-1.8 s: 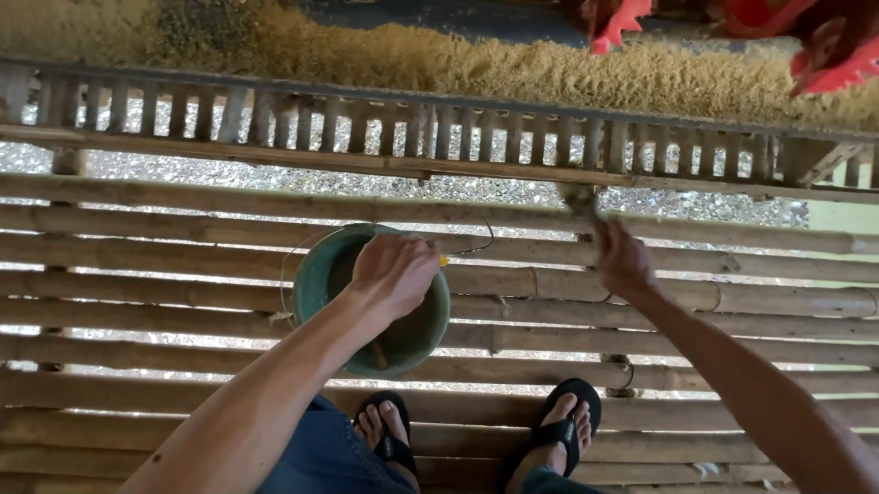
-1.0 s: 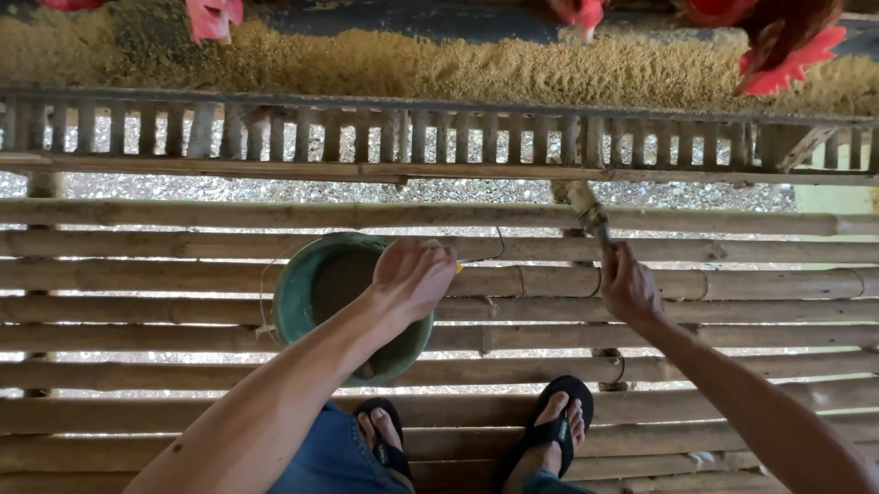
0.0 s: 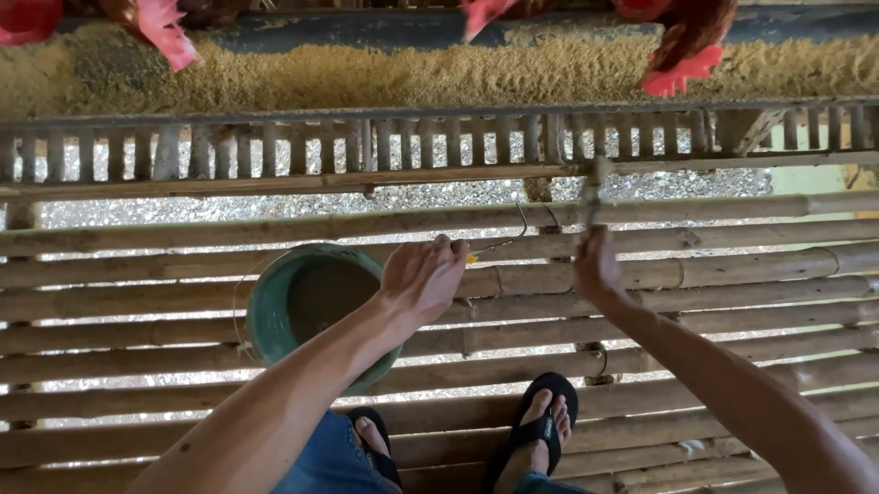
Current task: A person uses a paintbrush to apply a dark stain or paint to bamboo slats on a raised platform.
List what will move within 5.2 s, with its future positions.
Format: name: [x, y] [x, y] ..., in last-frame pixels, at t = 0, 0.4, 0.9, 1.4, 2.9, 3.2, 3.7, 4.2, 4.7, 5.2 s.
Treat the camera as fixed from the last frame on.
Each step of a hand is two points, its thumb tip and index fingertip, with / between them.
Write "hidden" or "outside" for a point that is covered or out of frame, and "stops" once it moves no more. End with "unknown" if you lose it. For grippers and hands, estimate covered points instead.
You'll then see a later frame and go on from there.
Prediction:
wide paintbrush: [591, 202] [600, 207] [600, 201] [603, 212] [610, 211] [543, 225] [510, 245] [375, 304] [357, 307] [363, 301]
yellow-handled wire roller frame: [472, 255] [471, 254] [480, 260] [473, 252] [470, 251] [463, 251] [354, 266] [268, 350] [261, 337] [270, 331]
left hand: [439, 278]/[447, 263] [439, 278]/[447, 265] [453, 278]/[453, 270] [453, 270]/[446, 266] [449, 267]/[442, 263] [442, 269]/[435, 263] [339, 285]/[329, 292] [255, 350]/[242, 363] [250, 336]/[238, 326] [257, 333]/[257, 330]
right hand: [579, 243]/[586, 236] [597, 243]/[598, 241] [588, 235]/[590, 234] [595, 236]/[587, 255] [600, 235]/[588, 248] [548, 257]/[545, 269] [499, 275]/[501, 299] [394, 306]/[410, 288] [366, 311]/[398, 294] [369, 310]/[406, 297]

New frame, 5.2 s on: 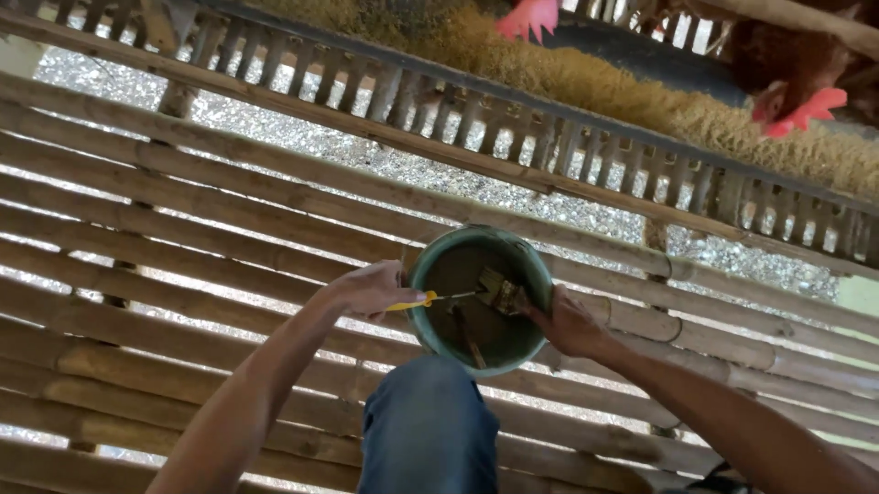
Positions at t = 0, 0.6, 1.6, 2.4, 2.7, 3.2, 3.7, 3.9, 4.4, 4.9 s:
wide paintbrush: [507, 295] [626, 331] [748, 376] [779, 395] [776, 390] [784, 379] [826, 329] [832, 320] [830, 314] [798, 273]
yellow-handled wire roller frame: [427, 298] [558, 347] [665, 394] [725, 411] [742, 405] [727, 355] [738, 305] [747, 279] [738, 273] [784, 292]
green plastic bucket: [481, 301] [601, 345] [716, 381] [730, 402] [724, 398] [741, 401] stops
left hand: [424, 297]/[407, 293] [556, 349]/[530, 349] [677, 401]/[642, 396] [726, 411]/[703, 440] [741, 412]/[708, 426] [722, 368]/[692, 362] [737, 311]/[698, 315] [742, 293]/[706, 290] [731, 290]/[700, 274] [785, 313]/[747, 282]
right hand: [519, 306]/[545, 303] [652, 345]/[662, 335] [776, 385]/[772, 363] [804, 406]/[794, 372] [798, 409]/[806, 382] [827, 409]/[826, 411] [855, 364]/[850, 366] [862, 361]/[849, 359] [845, 339]/[834, 339] [801, 306]/[795, 304]

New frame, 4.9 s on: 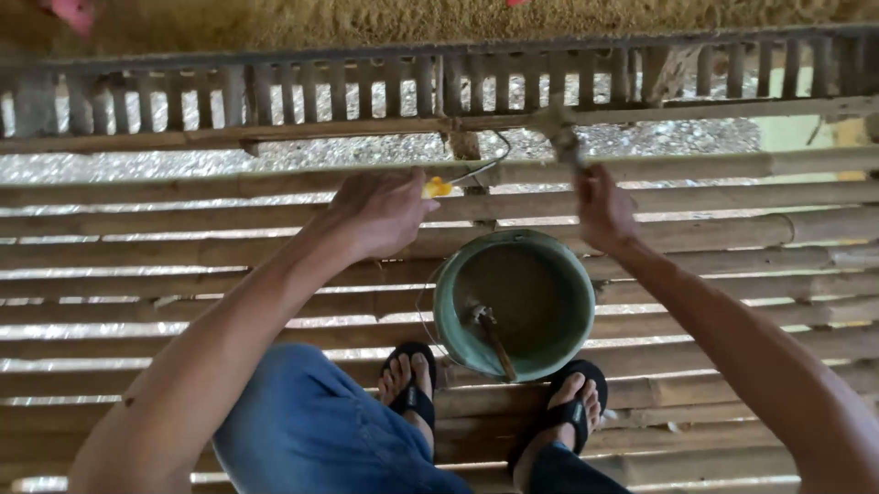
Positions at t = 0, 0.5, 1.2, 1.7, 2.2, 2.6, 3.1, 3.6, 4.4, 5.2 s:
wide paintbrush: [566, 144] [544, 138] [626, 158] [642, 176] [623, 166] [628, 183] [638, 186] [637, 180] [635, 171] [638, 163]
yellow-handled wire roller frame: [441, 187] [466, 177] [486, 184] [503, 169] [475, 170] [500, 176] [529, 166] [534, 172] [528, 176] [523, 170]
left hand: [425, 212]/[413, 185] [450, 204]/[434, 199] [478, 195]/[463, 188] [478, 174]/[482, 162] [450, 171]/[457, 152] [479, 184]/[482, 167] [513, 175]/[502, 163] [513, 173]/[500, 171] [498, 182]/[495, 182] [495, 177]/[490, 179]
right hand: [575, 182]/[576, 179] [543, 185]/[554, 174] [622, 195]/[625, 197] [639, 210]/[644, 213] [624, 205]/[626, 204] [630, 215]/[631, 224] [645, 215]/[634, 230] [645, 208]/[633, 223] [645, 200]/[633, 215] [646, 193]/[632, 208]

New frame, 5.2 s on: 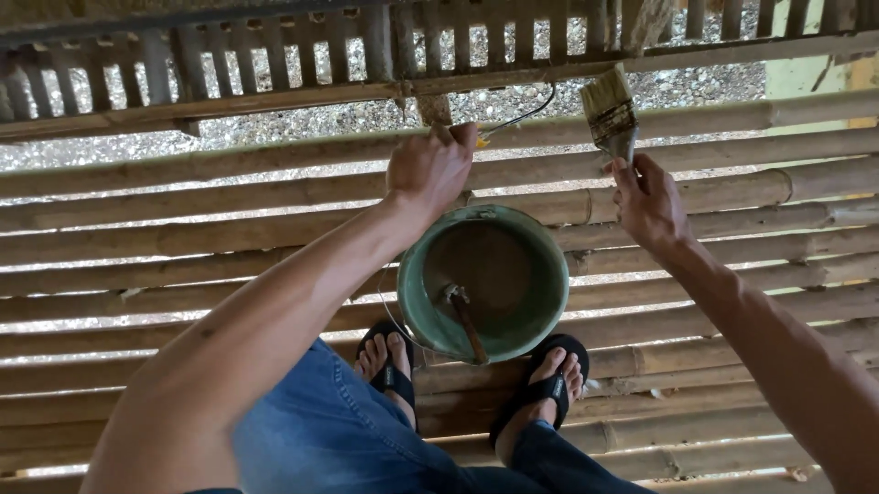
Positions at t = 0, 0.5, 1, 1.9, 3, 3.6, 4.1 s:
wide paintbrush: [613, 123] [597, 124] [610, 123] [604, 123] [579, 120] [583, 117] [589, 114]
yellow-handled wire roller frame: [483, 137] [463, 156] [482, 146] [492, 144] [349, 148] [353, 140] [380, 125]
left hand: [452, 146]/[448, 149] [438, 163]/[436, 159] [466, 169]/[450, 160] [481, 168]/[467, 153] [339, 161]/[317, 154] [337, 144]/[330, 131] [347, 122]/[351, 117]
right hand: [621, 157]/[607, 175] [605, 155]/[595, 174] [617, 158]/[604, 176] [614, 163]/[603, 177] [595, 154]/[584, 169] [595, 151]/[590, 165] [600, 153]/[594, 167]

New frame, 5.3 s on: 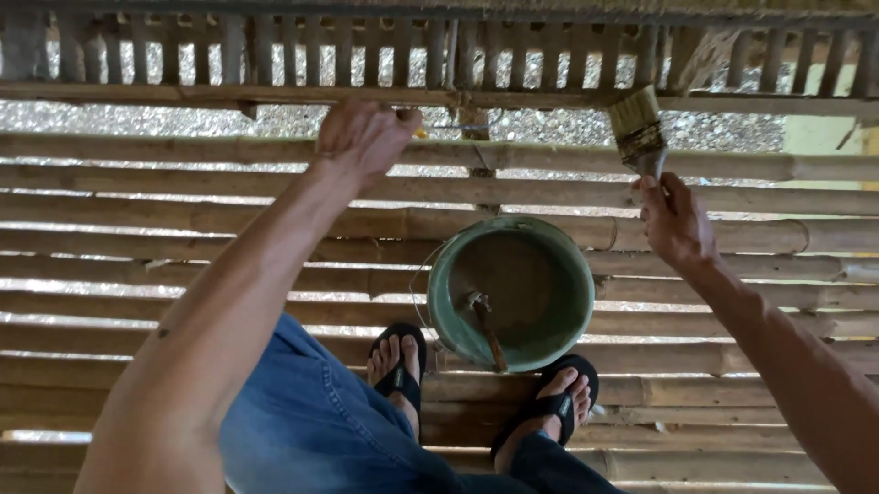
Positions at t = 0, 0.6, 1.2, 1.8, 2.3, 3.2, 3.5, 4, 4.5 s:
yellow-handled wire roller frame: [419, 130] [446, 124] [450, 125] [432, 126] [453, 123] [449, 132] [457, 128] stops
left hand: [392, 129]/[399, 121] [415, 128]/[419, 126] [417, 108]/[428, 102] [401, 106]/[402, 114] [433, 119]/[436, 104] [424, 117]/[434, 107] [434, 117]/[441, 106] [436, 112]/[441, 101] [431, 114]/[430, 106]

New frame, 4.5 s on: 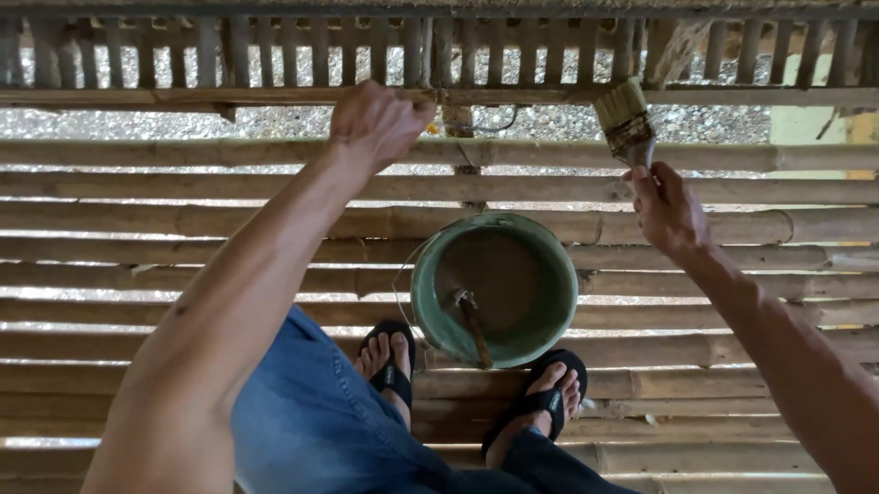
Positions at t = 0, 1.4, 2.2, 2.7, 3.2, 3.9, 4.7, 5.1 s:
yellow-handled wire roller frame: [433, 125] [439, 125] [424, 122] [425, 124] [440, 130] [449, 146] [481, 145] [466, 156]
left hand: [409, 115]/[409, 107] [418, 113]/[424, 101] [403, 105]/[404, 99] [401, 106]/[411, 99] [411, 114]/[418, 106] [426, 131]/[438, 118] [458, 136]/[456, 128] [449, 160]/[444, 151]

